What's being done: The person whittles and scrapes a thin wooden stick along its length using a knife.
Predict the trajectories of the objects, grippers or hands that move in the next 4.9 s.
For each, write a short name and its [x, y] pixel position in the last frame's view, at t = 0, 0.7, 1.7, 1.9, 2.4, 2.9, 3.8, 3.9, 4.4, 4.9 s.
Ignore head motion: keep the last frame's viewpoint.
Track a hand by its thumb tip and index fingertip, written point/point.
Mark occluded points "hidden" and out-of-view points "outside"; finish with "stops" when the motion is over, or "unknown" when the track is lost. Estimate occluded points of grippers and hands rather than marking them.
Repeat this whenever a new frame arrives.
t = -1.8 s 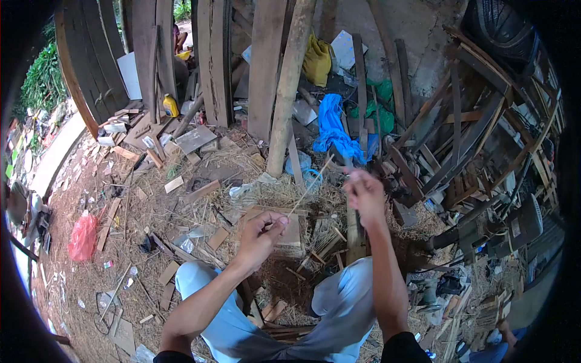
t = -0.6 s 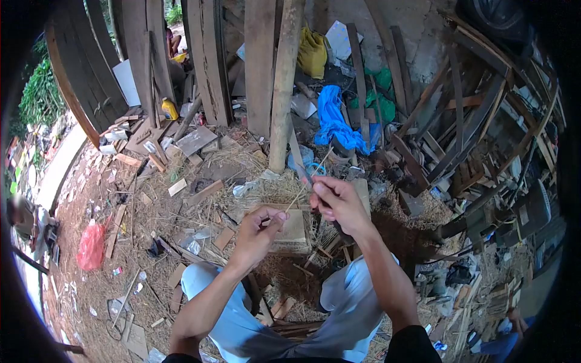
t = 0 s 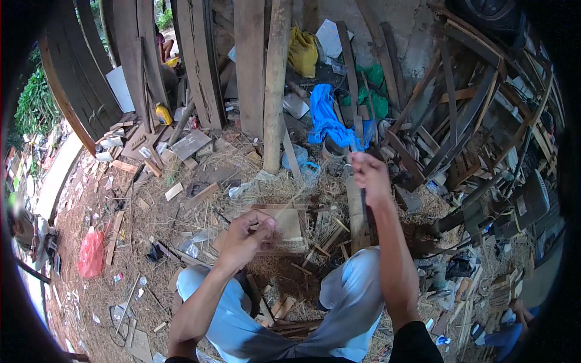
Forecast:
thin wooden stick: [297, 194] [286, 215] [273, 210] [284, 207] [305, 181] [306, 189] [303, 185] [307, 182] [307, 184] [294, 181]
knife with dark handle: [360, 179] [292, 193] [309, 193] [313, 183] [285, 201] [293, 203] [333, 196] [302, 208] [292, 208] [295, 195]
left hand: [273, 221]/[275, 221] [285, 216]/[284, 215] [260, 207]/[257, 201] [274, 216]/[275, 212] [280, 217]/[284, 219] [281, 220]/[284, 222] [276, 218]/[277, 218] [279, 219]/[281, 219] [283, 218]/[288, 224] [276, 216]/[283, 220]
right hand: [353, 160]/[346, 160] [297, 189]/[288, 189] [308, 196]/[312, 191] [308, 191]/[306, 180] [292, 204]/[286, 208] [294, 205]/[297, 216] [322, 182]/[320, 195] [301, 203]/[301, 215] [300, 205]/[302, 217] [298, 200]/[300, 203]

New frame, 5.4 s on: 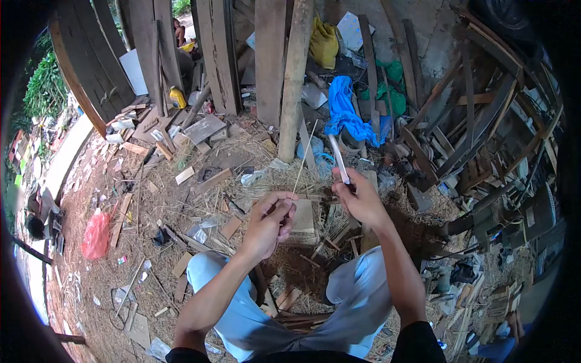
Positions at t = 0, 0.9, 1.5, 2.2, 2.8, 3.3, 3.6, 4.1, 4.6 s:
thin wooden stick: [302, 164] [321, 170] [329, 172] [329, 196] [318, 211] [300, 221] [298, 220] [301, 216] [305, 222]
knife with dark handle: [342, 169] [314, 194] [314, 199] [345, 171] [370, 155] [307, 209] [320, 193] [332, 188] [316, 200]
left hand: [289, 202]/[297, 198] [303, 210]/[309, 193] [306, 215]/[313, 196] [311, 223]/[320, 202] [313, 222]/[322, 203] [304, 212]/[309, 191] [302, 209]/[308, 190] [305, 214]/[310, 193] [308, 217]/[315, 201]
right hand: [341, 181]/[337, 172] [328, 190]/[329, 188] [330, 193]/[332, 192] [352, 181]/[351, 174] [341, 171]/[334, 175] [322, 206]/[321, 199] [337, 192]/[335, 186] [342, 184]/[344, 181] [331, 195]/[331, 192]

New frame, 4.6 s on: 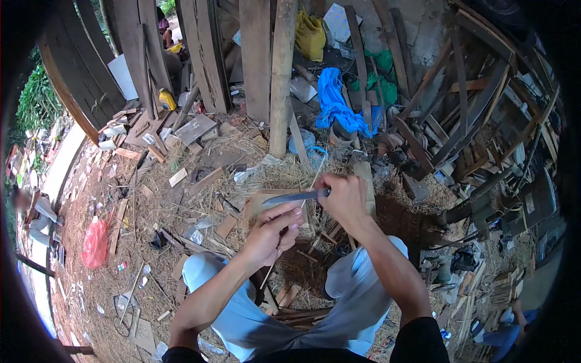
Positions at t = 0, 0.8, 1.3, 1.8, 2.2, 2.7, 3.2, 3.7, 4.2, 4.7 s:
knife with dark handle: [306, 195] [356, 150] [336, 165] [348, 157] [322, 177] [346, 150] [343, 157] [305, 192] [299, 207] [333, 165]
right hand: [321, 189]/[321, 186] [358, 159]/[361, 156] [344, 170]/[347, 165] [348, 165]/[352, 168] [336, 174]/[342, 173] [327, 165]/[327, 174] [334, 161]/[334, 170] [319, 190]/[320, 189] [320, 192]/[319, 190] [333, 172]/[337, 178]

